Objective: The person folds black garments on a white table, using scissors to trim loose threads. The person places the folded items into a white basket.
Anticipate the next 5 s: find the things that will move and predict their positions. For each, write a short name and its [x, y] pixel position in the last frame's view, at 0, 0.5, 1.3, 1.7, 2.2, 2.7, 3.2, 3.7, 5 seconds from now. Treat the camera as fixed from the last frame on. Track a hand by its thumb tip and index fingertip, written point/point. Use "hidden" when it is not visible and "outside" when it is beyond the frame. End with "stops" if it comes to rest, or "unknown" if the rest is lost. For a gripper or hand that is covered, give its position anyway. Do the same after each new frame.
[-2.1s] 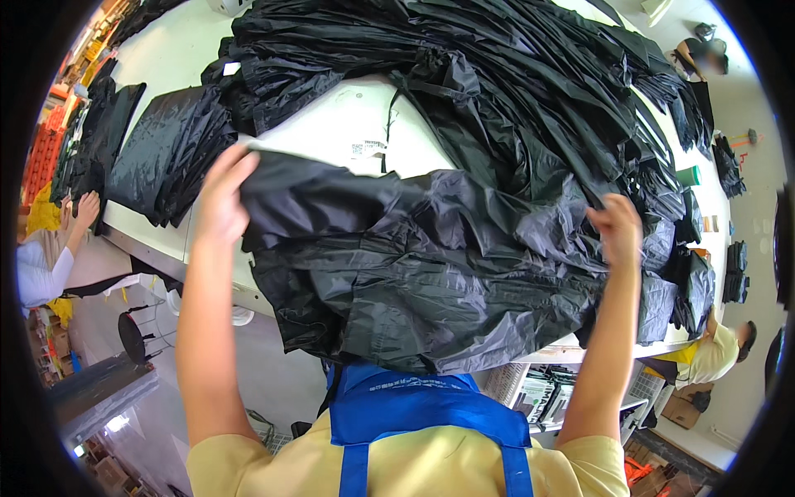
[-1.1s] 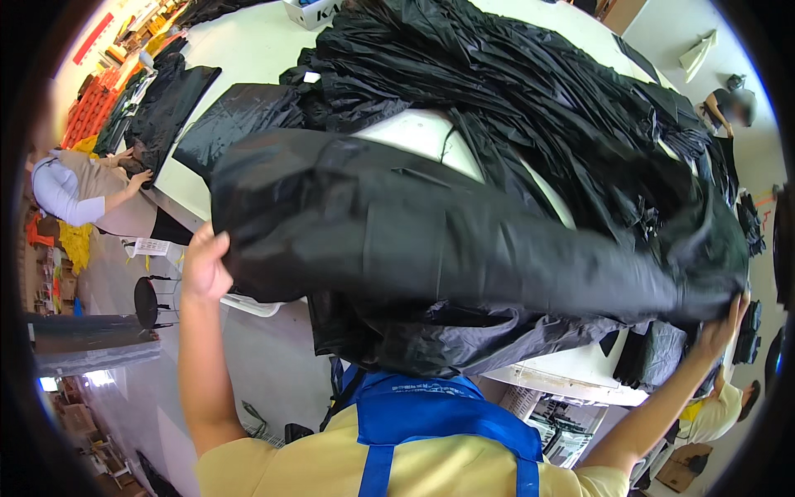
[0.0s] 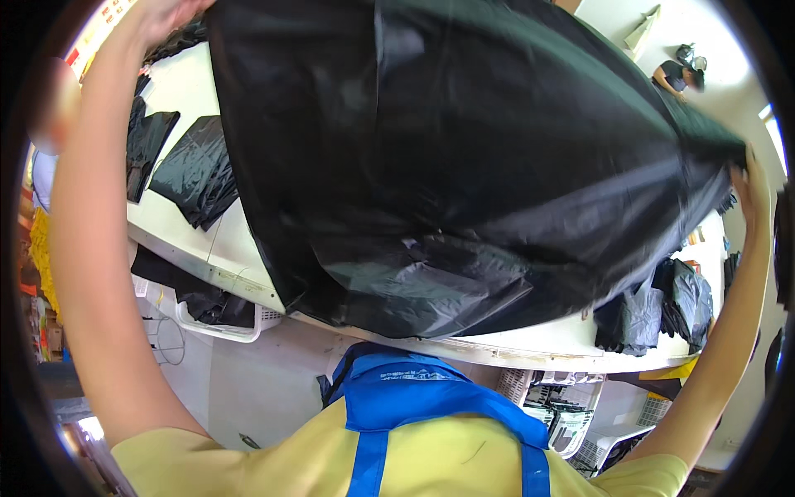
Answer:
black raincoat: [460, 162] [444, 204] [432, 237] [447, 231] [437, 244] [427, 236] [421, 227] [409, 226] [480, 218]

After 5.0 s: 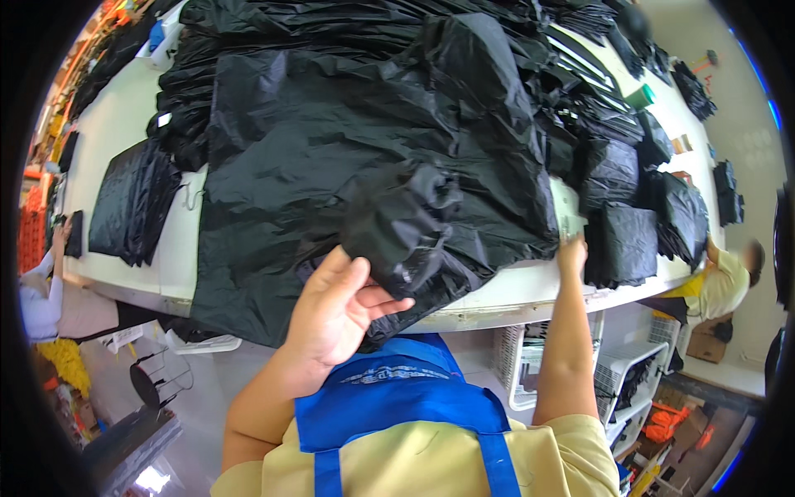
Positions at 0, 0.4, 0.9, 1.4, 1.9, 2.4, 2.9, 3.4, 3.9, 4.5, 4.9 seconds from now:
black raincoat: [373, 180] [373, 186] [359, 182] [348, 178] [349, 174] [353, 168] [336, 172] [326, 191] [340, 202] [333, 205] [334, 210]
small thread snips: [568, 230] [529, 256] [449, 321] [443, 275] [435, 266] [576, 263] [568, 268] stops
left hand: [353, 257]/[378, 234] [388, 249]/[403, 222] [394, 256]/[397, 243] [374, 239]/[383, 221] [377, 239]/[387, 220] [350, 232]/[364, 212] [358, 301]/[355, 258] [239, 282]/[234, 256] [244, 295]/[246, 279] [215, 257]/[213, 247] [214, 295]/[212, 284]
right hand: [564, 237]/[577, 231] [538, 258]/[530, 238] [424, 287]/[428, 276] [426, 290]/[452, 260] [419, 279]/[443, 253] [575, 255]/[585, 256] [380, 300]/[363, 253] [340, 313]/[341, 266] [408, 325]/[407, 297] unknown

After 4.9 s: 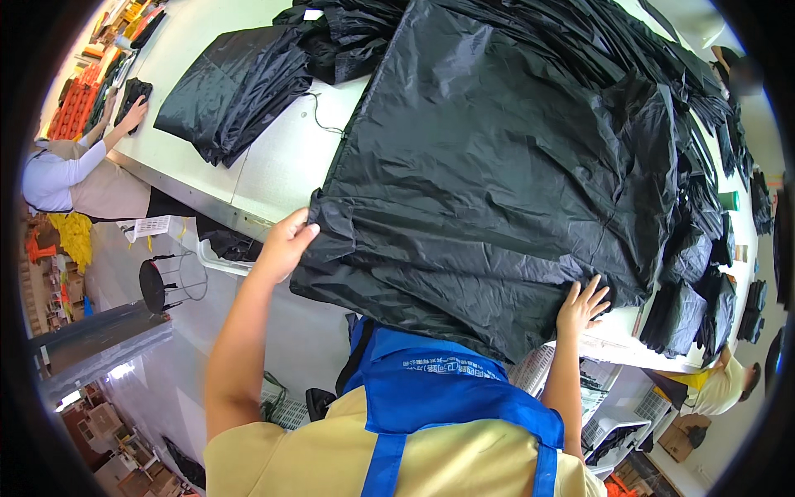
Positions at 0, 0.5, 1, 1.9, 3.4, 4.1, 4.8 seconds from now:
black raincoat: [491, 193] [497, 198] [499, 204] [505, 205] [494, 207] [520, 208] [505, 210]
left hand: [316, 231]/[314, 216] [319, 300]/[321, 283] [319, 190]/[317, 177] [419, 288]/[421, 282] [426, 252]/[421, 218] [562, 204]/[580, 179] [558, 209]/[568, 182]
right hand: [572, 285]/[596, 277] [532, 361]/[531, 338] [594, 246]/[604, 241] [534, 252]/[521, 230] [536, 246]/[545, 218] [664, 116]/[657, 118] [591, 193]/[589, 196]

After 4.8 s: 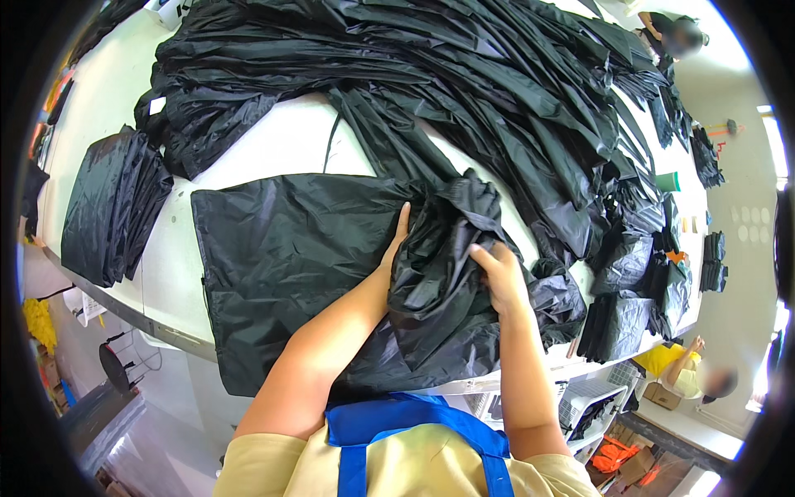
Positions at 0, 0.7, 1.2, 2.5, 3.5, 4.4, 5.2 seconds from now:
black raincoat: [385, 280] [407, 282] [417, 286] [353, 304] [437, 328] [480, 347] [465, 356]
small thread snips: [572, 345] [572, 345] [572, 345] [572, 345] [572, 345] [507, 436] [499, 416]
left hand: [450, 260]/[459, 226] [429, 346]/[433, 328] [424, 171]/[416, 168] [294, 380]/[274, 361] [418, 388]/[413, 384] [471, 412]/[483, 399] [461, 426]/[473, 406]
right hand: [480, 246]/[481, 245] [525, 307]/[522, 279] [556, 303]/[557, 298] [350, 317]/[333, 303] [458, 389]/[452, 372] [485, 411]/[493, 412] [486, 416]/[504, 402]

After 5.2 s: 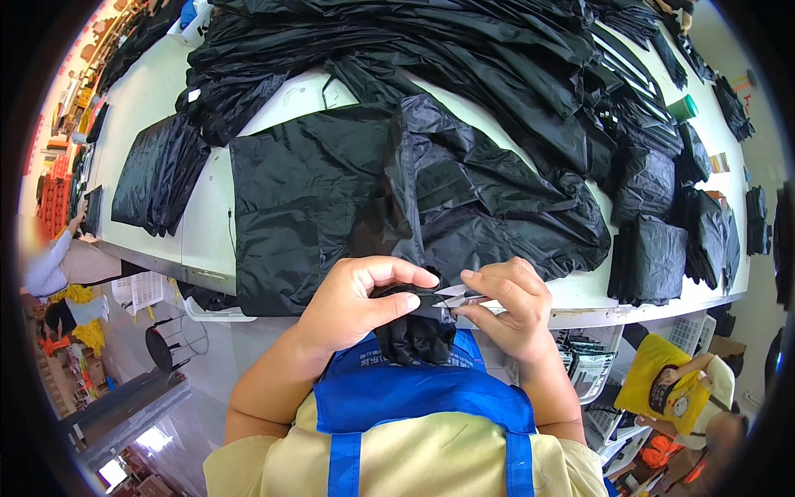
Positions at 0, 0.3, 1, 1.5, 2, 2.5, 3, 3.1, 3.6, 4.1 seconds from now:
black raincoat: [410, 211] [415, 211] [414, 210] [455, 213] [469, 220] [452, 230] [369, 212] [361, 209] [367, 208] [348, 197]
small thread snips: [462, 296] [458, 298] [557, 169] [573, 169] stops
left hand: [415, 302]/[432, 282] [418, 306]/[434, 285] [417, 308]/[423, 279] [390, 292]/[397, 276] [322, 242]/[316, 222] [292, 249]/[295, 228] [218, 205]/[220, 196] [220, 196]/[223, 191] [235, 181]/[238, 179] [237, 183]/[241, 189]
right hand: [460, 311]/[468, 278] [457, 311]/[465, 282] [551, 182]/[561, 179] [405, 307]/[406, 272] [365, 298]/[377, 271] [319, 291]/[341, 257] [366, 248]/[387, 223] [433, 231]/[457, 199] [502, 196]/[505, 189] [438, 98]/[445, 97]

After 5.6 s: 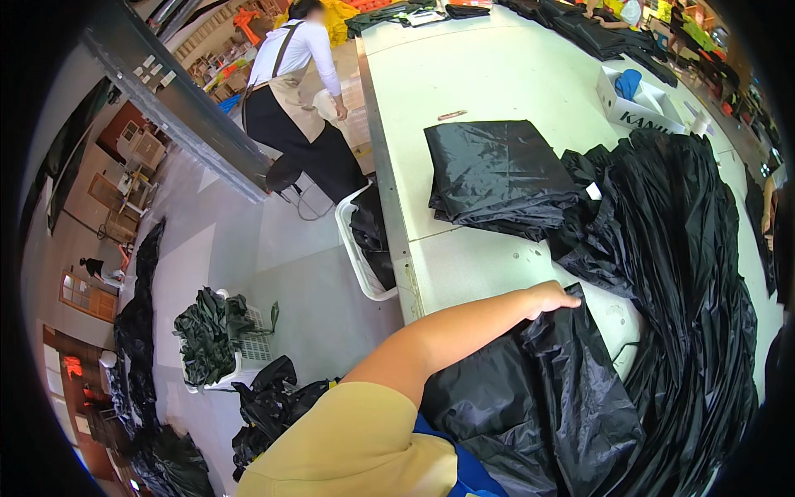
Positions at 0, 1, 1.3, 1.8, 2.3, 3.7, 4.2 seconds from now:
black raincoat: [534, 398] [551, 419] [544, 408] [547, 414] [561, 423] [505, 461] [502, 459]
left hand: [578, 302]/[572, 308] [526, 304]/[534, 298] [526, 298]/[534, 284] [545, 291]/[561, 274] [554, 293]/[562, 293] [413, 382]/[426, 379] [442, 394]/[464, 378]
right hand: outside [636, 414]/[649, 410] [636, 430]/[642, 430] [631, 438]/[640, 435] [623, 480]/[633, 475] unknown

